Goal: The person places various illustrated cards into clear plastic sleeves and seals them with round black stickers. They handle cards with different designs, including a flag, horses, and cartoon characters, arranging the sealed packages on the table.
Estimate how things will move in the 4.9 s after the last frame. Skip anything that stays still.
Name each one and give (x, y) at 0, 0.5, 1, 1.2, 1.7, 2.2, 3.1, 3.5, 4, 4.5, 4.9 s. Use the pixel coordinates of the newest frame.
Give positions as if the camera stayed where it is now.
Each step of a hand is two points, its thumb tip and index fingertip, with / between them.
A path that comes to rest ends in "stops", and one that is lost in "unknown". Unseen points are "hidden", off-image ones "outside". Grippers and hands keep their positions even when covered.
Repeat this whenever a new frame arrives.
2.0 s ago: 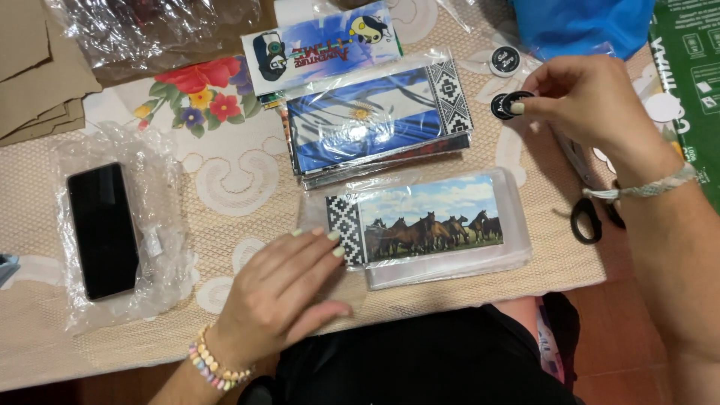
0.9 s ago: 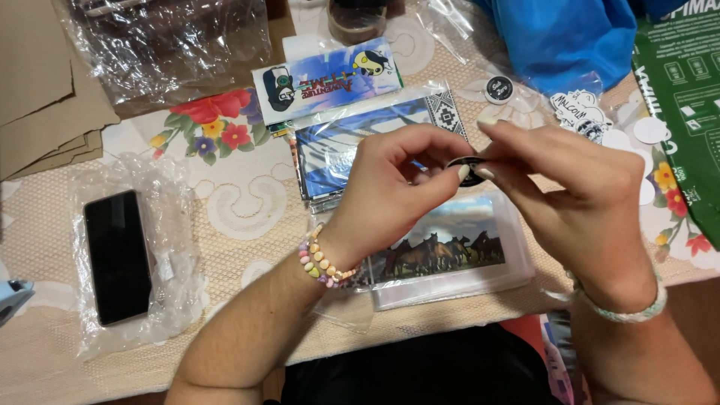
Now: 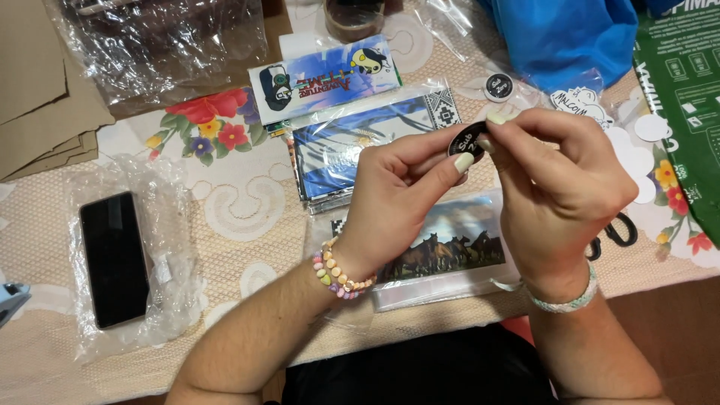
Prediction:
round black Sub Zero sticker: (468, 142) (465, 144) (461, 142) (457, 141) (454, 145) (568, 103) (468, 181) (457, 185) (504, 163) (477, 179) (494, 178)
horse card in clear sleeve: (428, 244) (428, 244) (428, 244) (428, 244) (428, 244) (428, 244) (409, 248) (412, 252) (424, 251) (419, 244) (418, 240)
round white sticker backing: hidden hidden hidden hidden (453, 132) (463, 144) hidden hidden hidden hidden hidden
left hand: (466, 165)/(470, 126) (464, 166)/(465, 127) (462, 166)/(461, 127) (461, 165)/(461, 126) (436, 136)/(452, 129) (447, 145)/(453, 133) (343, 272)/(360, 245) (392, 242)/(382, 236) (424, 224)/(419, 225) (436, 262)/(439, 254) (425, 276)/(442, 260)
right hand: (488, 124)/(495, 120) (485, 133)/(487, 126) (482, 130)/(489, 112) (476, 138)/(476, 128) (475, 147)/(459, 156) (478, 191)/(555, 149) (463, 240)/(472, 202) (452, 257)/(462, 200) (493, 238)/(504, 179) (465, 265)/(479, 193) (482, 256)/(492, 194)

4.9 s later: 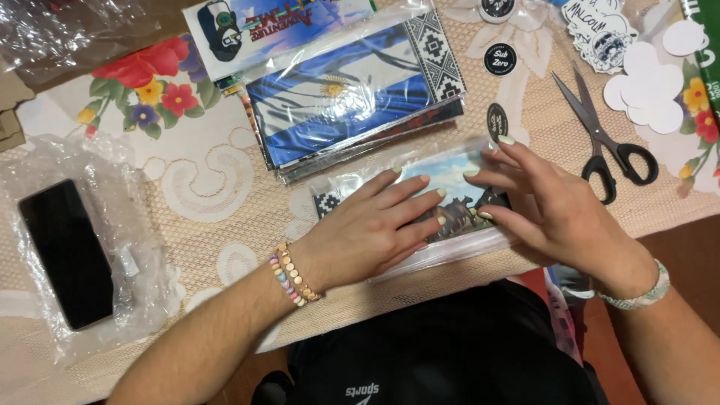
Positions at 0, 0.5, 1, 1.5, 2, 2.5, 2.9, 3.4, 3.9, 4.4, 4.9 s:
round black Sub Zero sticker: (497, 121) (492, 126) (514, 119) (463, 194) (457, 189) (457, 190) (459, 190) (459, 190) (453, 192) (473, 154) (470, 96)
horse card in clear sleeve: (411, 206) (411, 206) (411, 206) (411, 206) (411, 206) (411, 206) (411, 206) (419, 210) (416, 214) (409, 164) (399, 95)
left hand: (422, 242)/(440, 222) (425, 242)/(442, 224) (424, 239)/(441, 223) (425, 239)/(443, 220) (423, 241)/(439, 225) (427, 247)/(442, 227) (426, 244)/(444, 226) (339, 197)/(336, 177) (335, 246)/(327, 214) (281, 175)/(291, 179) (305, 157)/(305, 146)
right hand: (485, 213)/(496, 142) (485, 216)/(494, 143) (518, 198)/(526, 137) (547, 165)/(486, 187) (529, 165)/(476, 182) (458, 255)/(457, 180) (458, 252)/(470, 168) (487, 204)/(512, 149) (475, 211)/(494, 162) (516, 168)/(520, 136) (514, 110)/(515, 86)

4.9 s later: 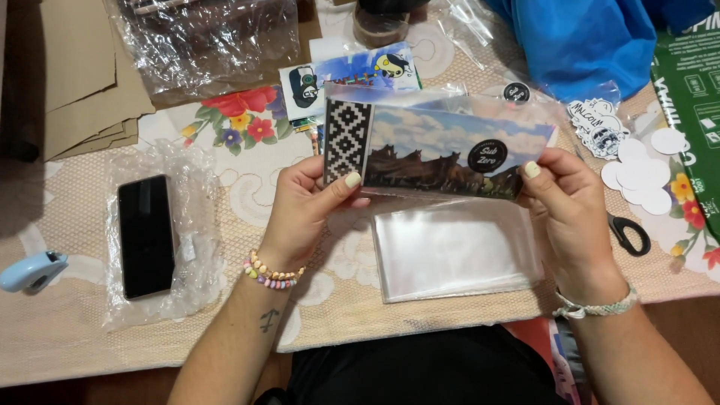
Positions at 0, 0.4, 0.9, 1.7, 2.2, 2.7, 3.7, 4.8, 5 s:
round black Sub Zero sticker: (487, 156) (477, 152) (400, 151) hidden hidden hidden hidden hidden hidden
horse card in clear sleeve: (433, 149) (424, 139) (348, 139) (360, 178) (394, 139) stops
left hand: (356, 182)/(358, 174) (343, 170)/(343, 168) (353, 184)/(358, 185) (308, 168)/(278, 162) (313, 164)/(298, 142) (318, 153)/(289, 125) (449, 298)/(450, 270) (473, 286)/(458, 290) (472, 277)/(464, 267)
right hand: (520, 170)/(522, 154) (509, 146)/(500, 129) (495, 147)/(466, 143) (449, 193)/(440, 165) (466, 129)/(473, 97) (456, 128)/(478, 76) (535, 292)/(507, 276) (545, 275)/(539, 247) (567, 257)/(570, 235)

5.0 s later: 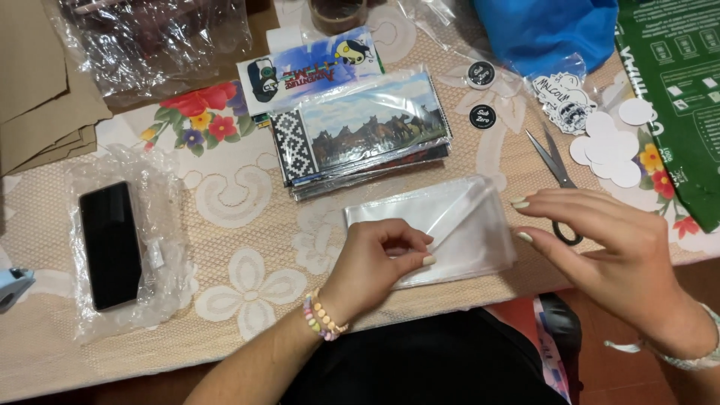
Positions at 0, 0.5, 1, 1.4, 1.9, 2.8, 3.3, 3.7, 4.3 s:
clear plastic sleeve: (431, 231) (426, 230) (428, 227) (365, 236) (348, 234) (404, 221) (407, 232) (399, 241) (337, 246)
left hand: (436, 260)/(429, 251) (436, 261)/(416, 241) (442, 262)/(407, 258) (290, 255)/(294, 249) (332, 260)/(338, 252) (417, 244)/(403, 255) (418, 247)/(405, 255) (362, 250)/(359, 257) (209, 292)/(202, 291)
right hand: (522, 234)/(524, 212) (497, 247)/(470, 231) (459, 237)/(459, 176) (509, 246)/(477, 234) (364, 241)/(366, 162) (402, 260)/(433, 208) (415, 248)/(427, 199) (499, 249)/(518, 207) (500, 250)/(512, 213)

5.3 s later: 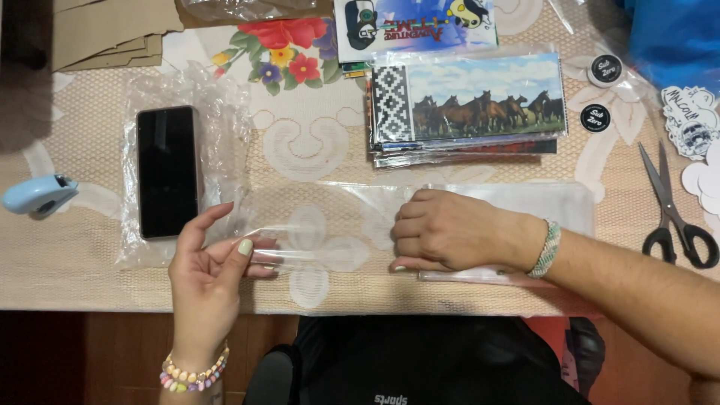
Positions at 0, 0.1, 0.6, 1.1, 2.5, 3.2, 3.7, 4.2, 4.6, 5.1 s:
clear plastic sleeve: (332, 227) (331, 228) (271, 222) hidden (492, 237) (483, 238) (470, 246) (461, 250) (464, 247) (468, 250)
Adventure Time card: (416, 25) (416, 25) (416, 25) (416, 25) (416, 22) outside outside (668, 61) outside (690, 156)
left hand: (248, 241)/(232, 207) (243, 243)/(226, 207) (132, 235)/(94, 195) unknown
right hand: (394, 269)/(407, 254) (394, 269)/(409, 253) (396, 269)/(412, 254) (485, 216)/(446, 202) (382, 51)/(379, 16) outside outside outside outside outside

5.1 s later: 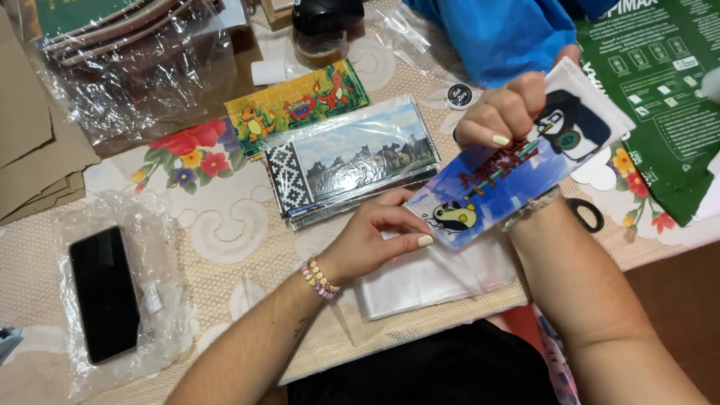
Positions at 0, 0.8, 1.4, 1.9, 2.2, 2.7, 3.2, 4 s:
clear plastic sleeve: (380, 283) (311, 259) (305, 268) (312, 263) (314, 263) (315, 262) (325, 255) (356, 253)
Adventure Time card: (520, 155) (500, 73) (473, 127) (495, 141) (488, 140) (471, 155) (392, 169) (370, 245)
left hand: (428, 241)/(432, 233) (329, 177)/(331, 165) (320, 199)/(320, 191) (328, 202)/(291, 165) (327, 201)/(293, 168) (342, 205)/(333, 188) (356, 203)/(353, 182) (415, 150)/(417, 107)
right hand: (576, 46)/(538, 117) (564, 72)/(560, 79) (569, 100)/(546, 104) (604, 104)/(581, 91) (594, 112)/(575, 104) (546, 127)/(547, 107) (447, 145)/(494, 94) (404, 204)/(431, 179)

